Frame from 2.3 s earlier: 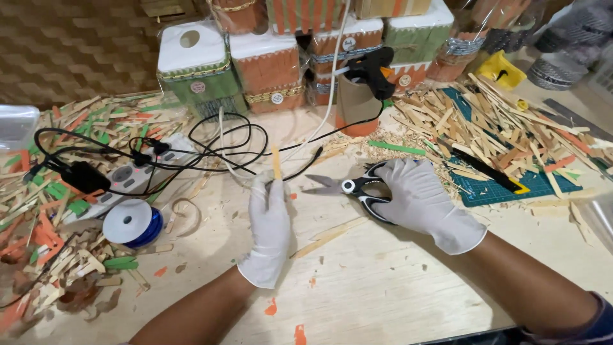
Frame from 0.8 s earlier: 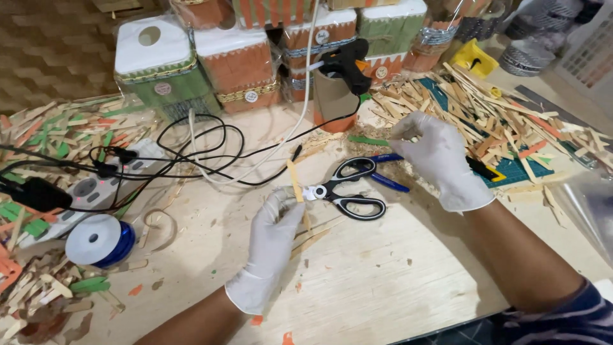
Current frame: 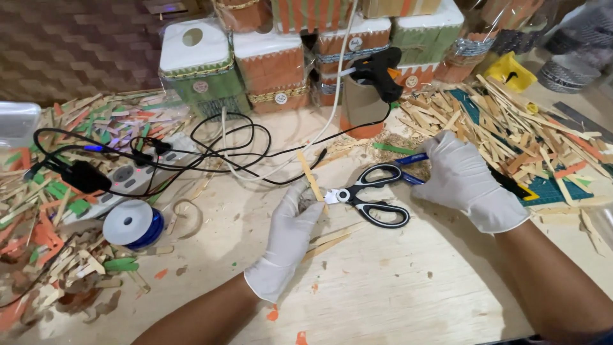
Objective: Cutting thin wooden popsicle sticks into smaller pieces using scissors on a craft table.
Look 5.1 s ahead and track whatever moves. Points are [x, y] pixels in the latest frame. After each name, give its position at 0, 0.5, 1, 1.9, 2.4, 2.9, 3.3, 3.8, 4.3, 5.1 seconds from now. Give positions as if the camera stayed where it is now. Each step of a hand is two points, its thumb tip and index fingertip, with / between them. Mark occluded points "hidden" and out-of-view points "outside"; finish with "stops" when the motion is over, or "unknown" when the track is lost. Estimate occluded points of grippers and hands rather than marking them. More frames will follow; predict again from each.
blue-handled flush cutters: [406, 168] [403, 161] [357, 207] [366, 212] [367, 214] [395, 166] [378, 201] [378, 205] [360, 221] [363, 222]
notched wooden popsicle stick: [310, 178] [316, 177] [317, 178] [326, 185] [333, 190] [342, 194] [351, 207] [355, 216] [324, 183] [334, 190]
left hand: [325, 201]/[318, 178] [329, 202]/[320, 188] [329, 203]/[321, 190] [335, 212]/[326, 195] [336, 222]/[333, 201] [341, 229]/[337, 200] [351, 237]/[343, 201] [354, 245]/[351, 210] [331, 212]/[322, 195] [335, 222]/[330, 203]
right hand: [413, 192]/[424, 153] [407, 175]/[404, 154] [354, 219]/[349, 193] [363, 217]/[356, 205] [367, 218]/[357, 203] [392, 180]/[391, 154] [363, 228]/[361, 217] [363, 226]/[362, 225] [356, 230]/[345, 211] [358, 230]/[346, 212]

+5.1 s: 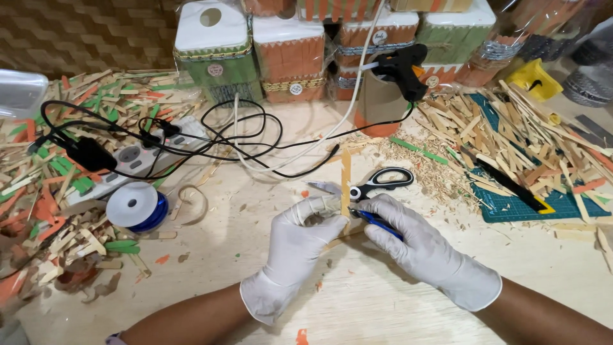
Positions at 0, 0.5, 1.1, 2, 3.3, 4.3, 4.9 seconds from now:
blue-handled flush cutters: [375, 221] [376, 221] [388, 218] [419, 166] [408, 184] [395, 166] [354, 162]
notched wooden popsicle stick: [346, 187] [346, 189] [367, 205] [358, 197] [365, 213] [294, 194] [302, 191]
left hand: [345, 219]/[341, 200] [347, 220]/[340, 203] [359, 238]/[360, 226] [352, 228]/[335, 183] [344, 238]/[354, 215] [312, 195]/[301, 171] [317, 206]/[309, 187]
right hand: [369, 230]/[357, 210] [369, 230]/[363, 210] [381, 228]/[389, 192] [409, 172]/[416, 150] [384, 194]/[387, 185] [390, 177]/[392, 159] [360, 169]/[352, 155]

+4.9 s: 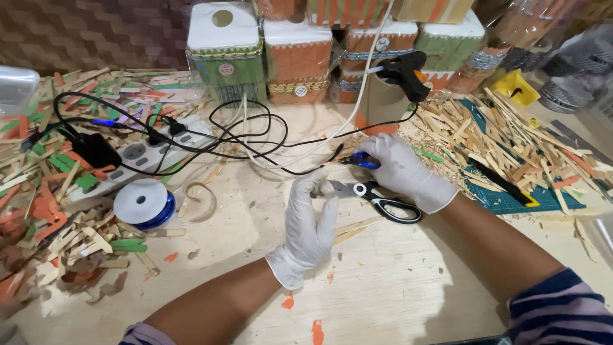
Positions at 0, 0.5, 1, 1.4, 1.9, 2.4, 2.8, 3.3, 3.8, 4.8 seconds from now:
blue-handled flush cutters: [360, 160] [372, 190] [382, 198] [382, 196] [380, 199] [384, 201] [402, 169] [393, 188] [401, 180] [385, 201]
notched wooden popsicle stick: [321, 184] [338, 191] [344, 188] [345, 193] [346, 198] [348, 201] [351, 199] [368, 213] [372, 213] [345, 187]
left hand: [335, 198]/[328, 180] [360, 201]/[356, 190] [349, 200]/[347, 197] [351, 205]/[345, 199] [349, 209]/[343, 206] [350, 212]/[349, 208] [354, 215]/[352, 212] [355, 218]/[361, 217] [372, 216]/[370, 208] [342, 198]/[339, 190]
right hand: [365, 166]/[358, 153] [348, 211]/[353, 189] [366, 205]/[366, 188] [369, 203]/[381, 175] [367, 205]/[380, 177] [372, 203]/[388, 180] [389, 182]/[387, 169] [375, 199]/[376, 192] [384, 194]/[379, 188] [378, 207]/[367, 199]

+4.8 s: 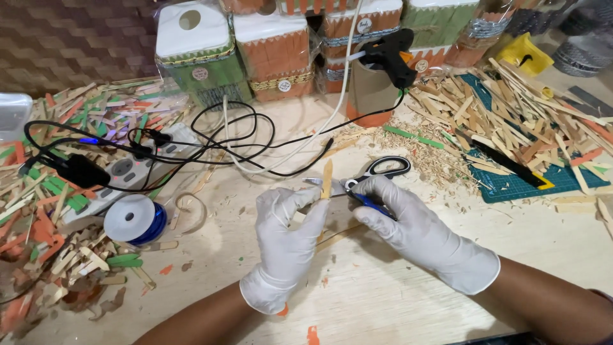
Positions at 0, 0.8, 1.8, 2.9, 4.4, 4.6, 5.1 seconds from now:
blue-handled flush cutters: [369, 202] [370, 210] [370, 212] [363, 212] [360, 210] [381, 188] [358, 212]
notched wooden popsicle stick: [326, 190] [337, 204] [334, 212] [328, 227] [316, 240] [320, 221] [320, 203]
left hand: [324, 202]/[319, 194] [333, 211]/[329, 206] [336, 212]/[331, 203] [332, 198]/[327, 194] [309, 194]/[315, 190] [308, 185]/[309, 188] [301, 176]/[298, 178]
right hand: [359, 211]/[351, 200] [357, 217]/[357, 210] [354, 223]/[361, 208] [341, 220]/[347, 199] [359, 217]/[362, 187] [364, 196]/[373, 164] [333, 237]/[338, 223]

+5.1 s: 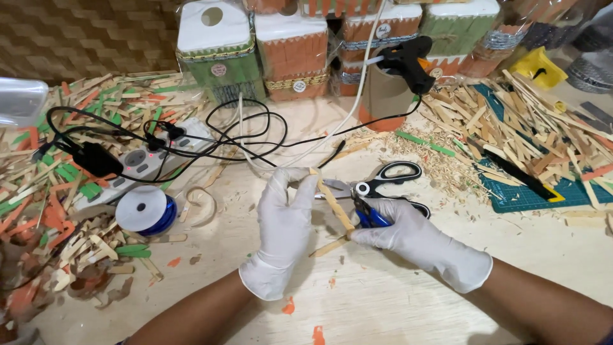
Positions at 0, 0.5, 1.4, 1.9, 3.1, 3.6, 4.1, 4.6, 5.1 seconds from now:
blue-handled flush cutters: [371, 215] [375, 213] [372, 214] [373, 219] [388, 202] [397, 196] [401, 190] [452, 182] outside
notched wooden popsicle stick: [333, 203] [334, 204] [339, 200] [339, 201] [339, 179] [326, 176] [368, 205] [367, 199] [446, 215]
left hand: [317, 176]/[314, 178] [329, 188]/[325, 190] [332, 186]/[326, 181] [338, 188]/[334, 186] [354, 206]/[349, 202] [339, 198]/[336, 196] [357, 242]/[355, 232] [302, 181]/[312, 178] [283, 174]/[287, 170]
right hand: [344, 238]/[350, 224] [347, 237]/[352, 227] [348, 232]/[352, 221] [348, 234]/[351, 223] [351, 222]/[354, 214] [373, 202]/[375, 176] [367, 205]/[368, 194] [377, 182]/[381, 187] [464, 198]/[465, 189]

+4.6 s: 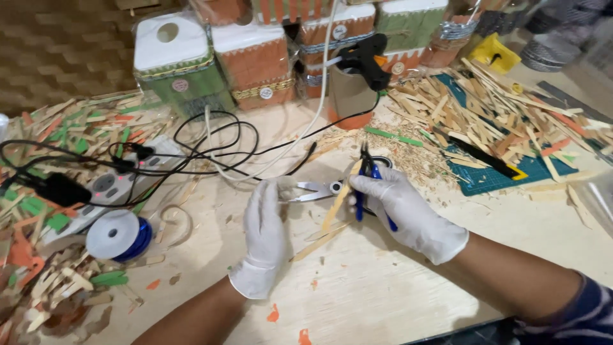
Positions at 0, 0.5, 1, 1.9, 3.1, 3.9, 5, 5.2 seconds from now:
black and white scissors: [338, 188] [338, 188] [338, 188] [338, 188] [355, 169] [352, 214] [345, 231] [343, 237]
blue-handled flush cutters: [369, 177] [488, 183] outside [454, 218] [443, 215] stops
notched wooden popsicle stick: [340, 196] [419, 204] [547, 188] [533, 188] stops
pointed wooden popsicle stick: hidden [333, 225] [333, 225] [333, 225] [289, 214] [278, 176] [316, 176] [311, 179]
left hand: [272, 187]/[283, 182] [254, 181]/[258, 177] [254, 182]/[256, 185] [295, 214]/[296, 215] [290, 213]/[285, 206] [289, 203]/[280, 188] [297, 218]/[296, 211] [309, 225]/[308, 227]
right hand: [343, 180]/[349, 184] [426, 185]/[427, 177] [558, 166]/[567, 174] [435, 232]/[444, 194] [382, 190]/[380, 158] [359, 249]/[360, 232] [354, 265]/[362, 258] [353, 270]/[356, 260]

